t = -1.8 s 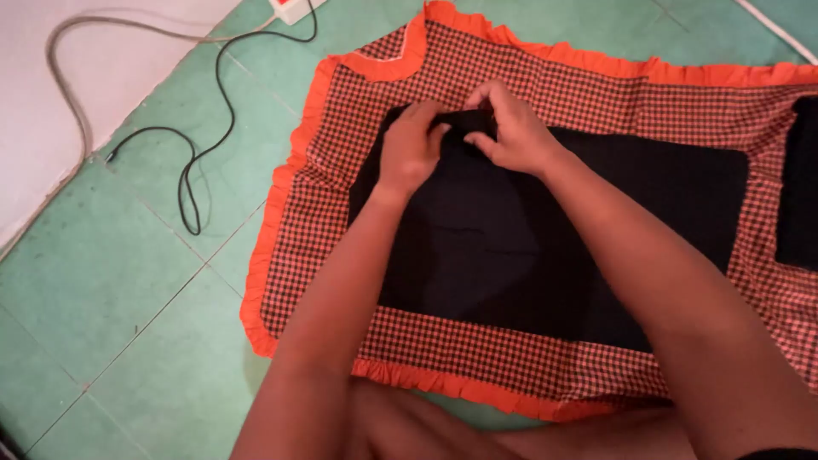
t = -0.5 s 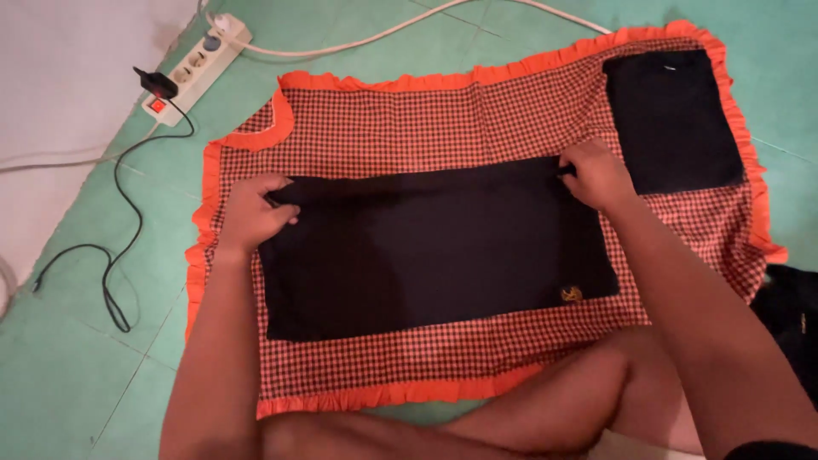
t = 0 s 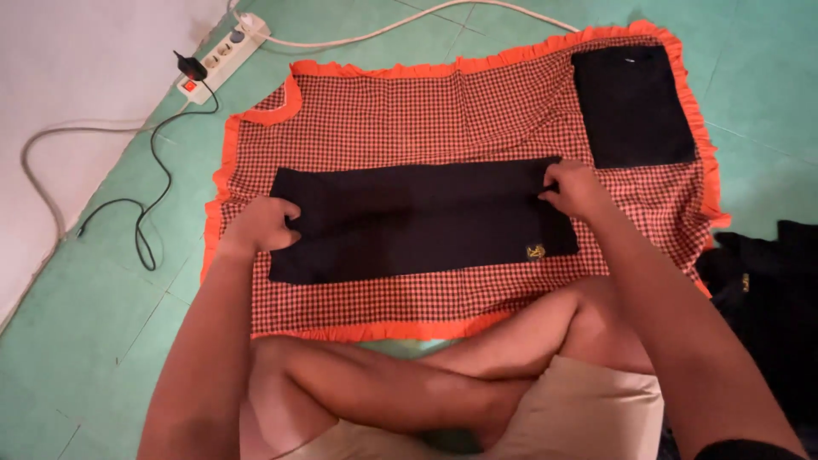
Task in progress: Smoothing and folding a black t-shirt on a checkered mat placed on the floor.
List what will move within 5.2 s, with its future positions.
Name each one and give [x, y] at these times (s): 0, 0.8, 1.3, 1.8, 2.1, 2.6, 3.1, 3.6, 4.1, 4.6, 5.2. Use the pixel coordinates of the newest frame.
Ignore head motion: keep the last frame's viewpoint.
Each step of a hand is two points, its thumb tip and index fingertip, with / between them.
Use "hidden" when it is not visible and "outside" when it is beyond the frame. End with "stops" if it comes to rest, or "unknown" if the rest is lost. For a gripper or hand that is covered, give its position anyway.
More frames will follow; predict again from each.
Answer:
left hand: [297, 235]/[293, 230] [301, 266]/[294, 260] [353, 261]/[344, 239] [348, 260]/[348, 245] [350, 267]/[352, 255] [280, 225]/[285, 225] [273, 233]/[282, 226] [269, 211]/[266, 186] [262, 203]/[265, 189] [263, 203]/[266, 191] [255, 192]/[251, 189]
right hand: [543, 195]/[548, 184] [556, 222]/[557, 211] [552, 222]/[555, 215] [561, 218]/[563, 213] [561, 220]/[563, 213] [471, 245]/[472, 232] [285, 287]/[295, 256] [300, 285]/[304, 276] [308, 297]/[301, 293] [311, 300]/[301, 293] [290, 314]/[294, 306]

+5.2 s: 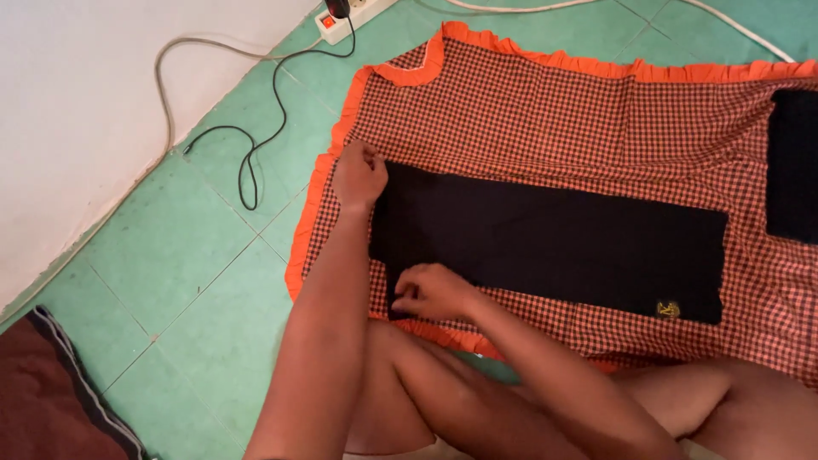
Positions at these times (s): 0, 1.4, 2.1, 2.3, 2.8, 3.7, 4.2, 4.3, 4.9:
left hand: [377, 159]/[374, 155] [519, 268]/[529, 237] [494, 241]/[502, 235] [493, 247]/[499, 242] [488, 243]/[490, 242] [587, 248]/[570, 200] [530, 242]/[520, 195] [507, 238]/[507, 193] [429, 165]/[431, 138]
right hand: [394, 304]/[397, 295] [695, 270]/[717, 275] [711, 265]/[716, 277] [707, 277]/[716, 290] [707, 278]/[712, 280] [616, 258]/[659, 209] [603, 251]/[655, 204] stops

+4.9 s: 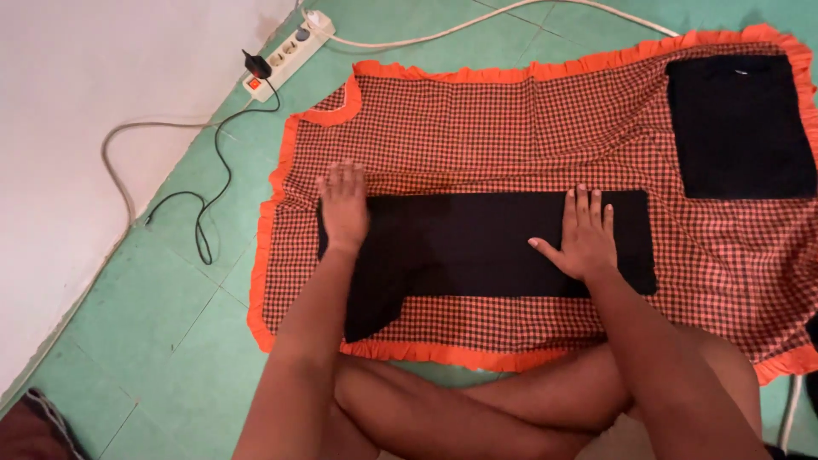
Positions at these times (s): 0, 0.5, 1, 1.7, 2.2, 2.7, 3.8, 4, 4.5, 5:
left hand: [362, 192]/[360, 167] [378, 228]/[385, 200] [336, 200]/[333, 197] [389, 261]/[376, 232] [392, 261]/[374, 230] [362, 290]/[355, 288] [366, 274]/[353, 260] [367, 274]/[354, 260] [366, 327]/[353, 326] [357, 306]/[338, 292]
right hand: [531, 242]/[571, 193] [532, 243]/[569, 195] [492, 252]/[499, 256] [385, 302]/[386, 298] [383, 301]/[391, 288] [387, 284]/[387, 276] [391, 275]/[394, 269] [393, 265]/[398, 260] [405, 304]/[411, 290] [391, 332]/[391, 315]

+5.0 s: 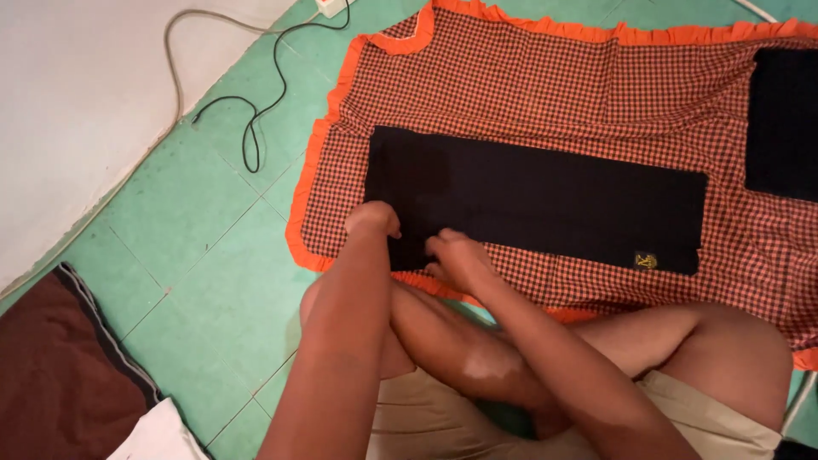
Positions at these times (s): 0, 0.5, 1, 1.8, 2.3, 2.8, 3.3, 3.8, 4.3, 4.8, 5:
left hand: [399, 238]/[378, 224] [389, 229]/[374, 220] [387, 232]/[375, 220] [394, 235]/[383, 232] [400, 210]/[402, 212] [396, 175]/[390, 172] [420, 173]/[427, 168] [407, 156]/[402, 160] [398, 155]/[393, 160] [400, 161]/[385, 169] [397, 152]/[379, 161]
right hand: [429, 268]/[431, 253] [411, 264]/[412, 257] [446, 249]/[456, 235] [406, 284]/[396, 264] [416, 251]/[430, 224] [467, 185]/[469, 172] [469, 196]/[479, 174] [470, 183]/[468, 175] [470, 188]/[475, 165] [467, 197]/[471, 164] [462, 200]/[472, 162]

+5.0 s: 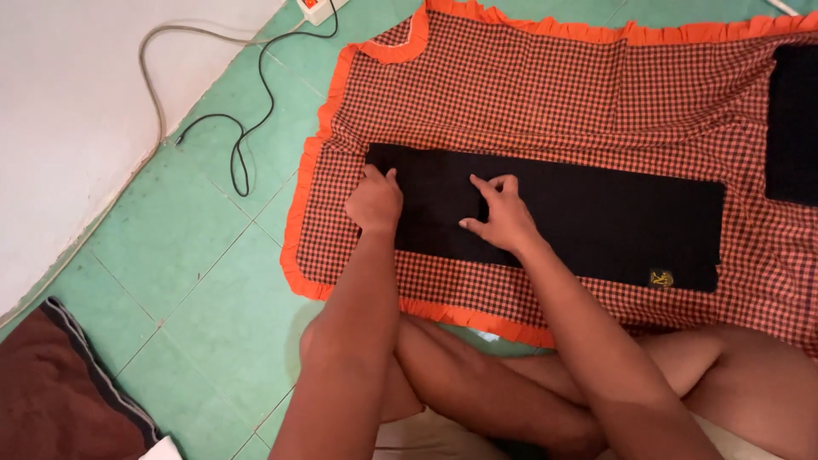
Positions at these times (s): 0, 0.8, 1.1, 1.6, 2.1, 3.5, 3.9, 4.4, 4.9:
left hand: [395, 171]/[376, 180] [443, 192]/[419, 155] [507, 216]/[503, 162] [530, 265]/[532, 216] [653, 317]/[667, 272] [664, 274]/[670, 235] [666, 284]/[681, 251] [677, 285]/[679, 260] [659, 206]/[649, 206]
right hand: [466, 222]/[475, 180] [454, 227]/[473, 180] [625, 246]/[642, 230] [686, 250]/[718, 244] [687, 265]/[707, 256] [694, 238]/[716, 215] [699, 253]/[700, 221] [685, 254]/[695, 211] [654, 254]/[663, 200]

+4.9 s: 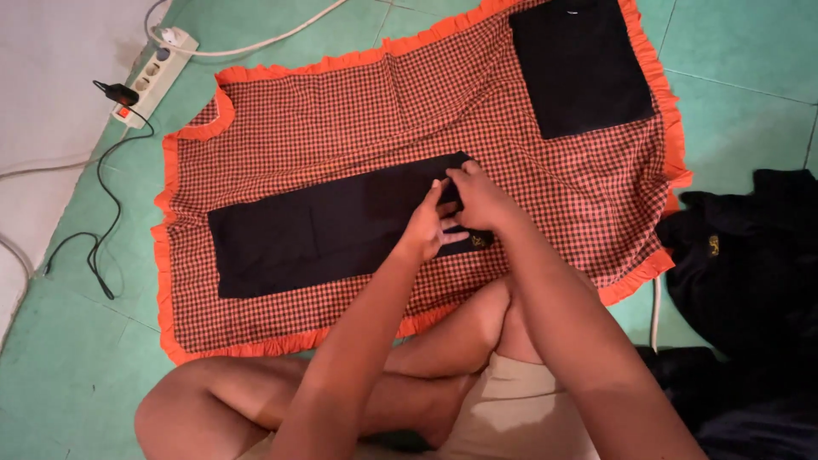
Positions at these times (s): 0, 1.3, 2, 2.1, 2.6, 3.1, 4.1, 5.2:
left hand: [437, 180]/[447, 180] [441, 222]/[421, 200] [431, 239]/[413, 216] [436, 240]/[415, 218] [437, 245]/[417, 225] [433, 240]/[413, 228] [463, 227]/[442, 192] [434, 261]/[433, 254]
right hand: [456, 220]/[448, 173] [459, 181]/[453, 159] [467, 259]/[439, 188] [467, 262]/[439, 188] [448, 207]/[437, 180] [428, 182]/[421, 161] [449, 190]/[434, 167] [455, 261]/[444, 178]

